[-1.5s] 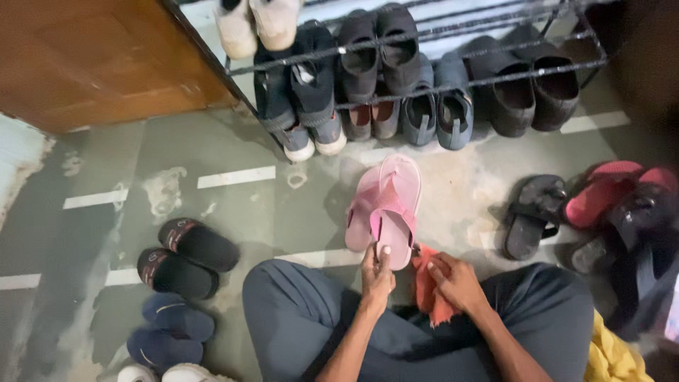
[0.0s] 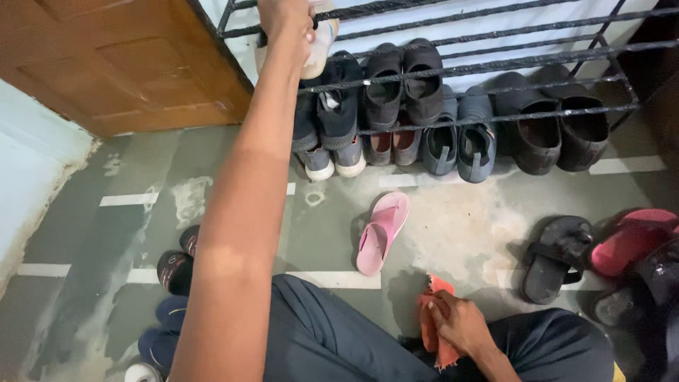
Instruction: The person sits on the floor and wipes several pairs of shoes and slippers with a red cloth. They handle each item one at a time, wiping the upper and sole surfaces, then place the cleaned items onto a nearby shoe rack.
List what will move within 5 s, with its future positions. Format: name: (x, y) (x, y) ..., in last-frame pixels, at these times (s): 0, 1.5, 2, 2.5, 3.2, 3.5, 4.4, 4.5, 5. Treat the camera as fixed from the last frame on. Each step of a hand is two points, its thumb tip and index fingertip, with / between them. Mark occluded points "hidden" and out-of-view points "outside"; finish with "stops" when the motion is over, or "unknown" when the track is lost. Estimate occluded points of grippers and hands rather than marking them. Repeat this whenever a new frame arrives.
pink flip-flop: (381, 231) (404, 242) (400, 233) (416, 237) (393, 286) (416, 244) (397, 267) (404, 263) (400, 249)
red cloth: (435, 322) (408, 299) (388, 286) (371, 265) (404, 290) (365, 266) (415, 245) (452, 206) (418, 248)
left hand: outside/(306, 12) (397, 284)/(393, 266) (396, 288)/(385, 261) (400, 297)/(391, 277) (394, 298)/(382, 281) (394, 298)/(385, 290) (373, 288)/(376, 277) (376, 291)/(379, 278) (371, 278)/(380, 267)
right hand: (432, 306)/(435, 296) (409, 266)/(415, 250) (395, 291)/(398, 275) (371, 287)/(378, 263) (400, 242)/(395, 236) (384, 286)/(367, 274) (443, 261)/(422, 254) (450, 237)/(437, 232) (432, 270)/(425, 249)

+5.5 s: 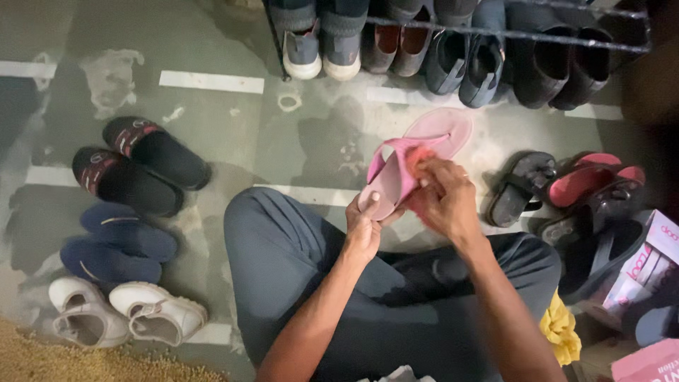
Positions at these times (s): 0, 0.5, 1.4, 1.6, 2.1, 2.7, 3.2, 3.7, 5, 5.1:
pink flip-flop: (408, 162) (408, 176) (403, 152) (394, 164) (423, 159) (388, 166) (381, 161) (382, 164) (390, 164) (389, 160)
red cloth: (420, 164) (431, 165) (393, 182) (405, 237) (422, 224) (429, 245) (375, 218) (435, 230) (416, 207) (415, 200)
left hand: (377, 194)/(383, 188) (386, 194)/(387, 187) (382, 191)/(381, 189) (392, 203)/(378, 195) (414, 227)/(395, 190) (366, 148)/(392, 148) (345, 154)/(387, 149) (344, 152)/(383, 145) (360, 166)/(382, 150) (358, 165)/(382, 150)
right hand: (433, 186)/(425, 165) (446, 182)/(436, 166) (400, 196)/(402, 181) (406, 174)/(409, 178) (432, 209)/(429, 193) (452, 196)/(454, 191) (383, 225)/(409, 203) (462, 223)/(468, 225) (360, 185)/(374, 171) (360, 184)/(370, 159)

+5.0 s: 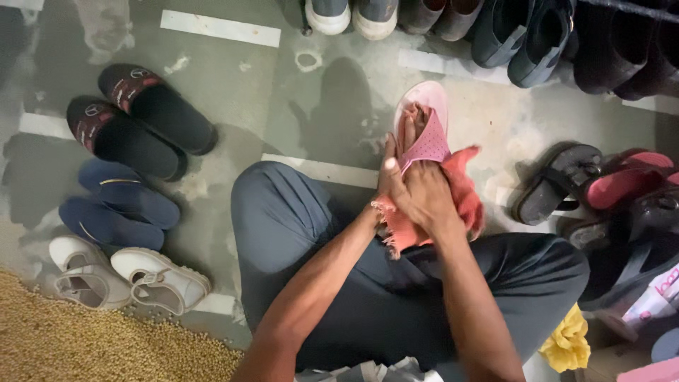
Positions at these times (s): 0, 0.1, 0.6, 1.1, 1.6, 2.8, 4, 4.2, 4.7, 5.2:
pink flip-flop: (426, 138) (426, 133) (424, 135) (409, 129) (410, 135) (420, 208) (424, 188) (468, 176) (463, 174) (426, 97)
red cloth: (451, 196) (452, 190) (450, 184) (444, 178) (401, 220) (457, 178) (513, 162) (538, 165) (527, 137) (422, 202)
left hand: (391, 136)/(419, 119) (389, 134)/(420, 119) (380, 128)/(418, 123) (368, 130)/(407, 118) (371, 133)/(387, 120) (422, 155)/(442, 152) (429, 165)/(430, 178) (436, 173)/(437, 170) (442, 199)/(456, 221) (408, 128)/(400, 120)
right hand: (390, 163)/(407, 146) (391, 163)/(406, 132) (403, 188)/(415, 154) (398, 200)/(403, 150) (427, 172)/(429, 134) (465, 135)/(471, 115) (532, 167)/(569, 154) (597, 144)/(584, 153) (535, 163)/(509, 139) (455, 187)/(436, 190)

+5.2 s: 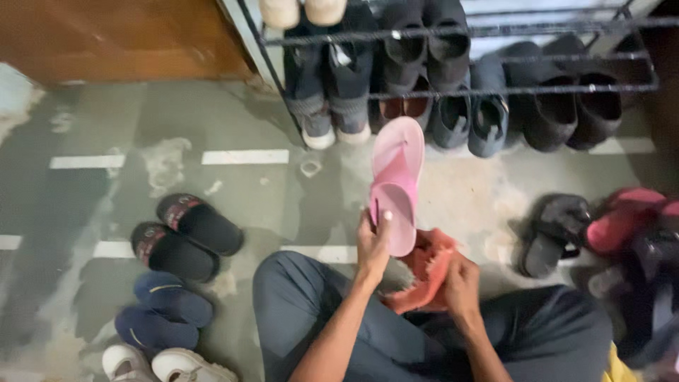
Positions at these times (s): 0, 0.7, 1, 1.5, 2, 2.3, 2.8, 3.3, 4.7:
pink flip-flop: (396, 186) outside outside hidden hidden hidden hidden hidden hidden
red cloth: (424, 274) (431, 271) (432, 271) (432, 274) (432, 274) (438, 269) (443, 262) (450, 274) (505, 254)
black slide with red and white logo: (201, 223) (201, 223) (201, 223) (201, 223) (201, 223) (201, 223) (190, 224) (214, 206) (438, 232)
black slide with red and white logo: (175, 251) (175, 251) (175, 251) (175, 251) (175, 251) (175, 251) (146, 255) (162, 205) (402, 215)
left hand: (385, 212)/(382, 207) outside outside unknown
right hand: (450, 254)/(435, 260) (449, 253)/(448, 260) (450, 252)/(448, 254) (446, 254)/(448, 251) (453, 251)/(450, 268) (461, 244)/(459, 245) (465, 246)/(466, 242) (478, 252)/(474, 254) (534, 233)/(530, 229)

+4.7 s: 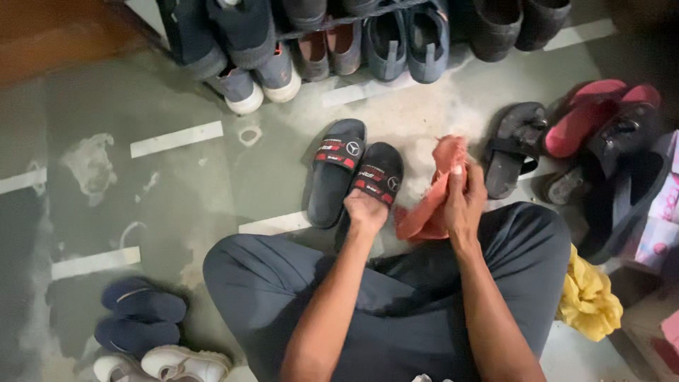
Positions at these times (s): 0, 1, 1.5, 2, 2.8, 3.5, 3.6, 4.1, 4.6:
red cloth: (433, 196) (387, 194) (358, 187) (407, 242) (463, 156) (477, 158) (449, 183) (419, 212) (460, 178)
black slide with red and white logo: (373, 186) (341, 216) (358, 153) (305, 238) (354, 222) (320, 247) (316, 252) (341, 230) (336, 293)
left hand: (361, 184)/(373, 171) (364, 167)/(386, 150) (348, 188)/(380, 163) (334, 200)/(357, 153) (382, 188)/(417, 181) (397, 194)/(435, 202) (401, 205)/(435, 221) (429, 224)/(430, 238) (371, 241)/(385, 224)
right hand: (455, 169)/(454, 165) (373, 176)/(374, 156) (387, 195)/(386, 168) (411, 239)/(427, 204) (444, 172)/(460, 141) (472, 180)/(483, 155) (462, 193)/(463, 163) (408, 203)/(410, 190) (392, 216)/(383, 204)

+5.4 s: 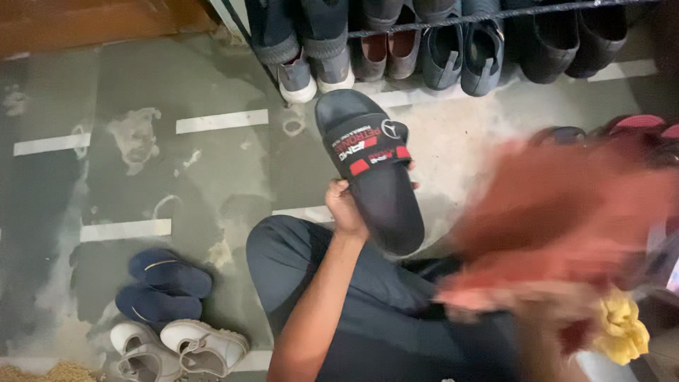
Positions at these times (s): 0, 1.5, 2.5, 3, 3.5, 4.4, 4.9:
red cloth: (546, 223) (400, 201) (388, 185) (407, 193) (374, 214) (390, 242) (360, 209)
black slide with red and white logo: (370, 168) (358, 175) (357, 163) (373, 169) (360, 162) (375, 168) (337, 166)
left hand: (334, 174)/(386, 145) (327, 179)/(359, 167) (326, 175)/(359, 165) (337, 180)/(373, 179) (328, 173)/(358, 166) (341, 180)/(364, 179) (313, 176)/(347, 175)
right hand: (456, 187)/(459, 166) (419, 214)/(450, 196) (360, 206)/(369, 207) (347, 193)/(357, 183) (373, 235)/(369, 233) (354, 186)/(356, 165) (355, 233)/(350, 207)

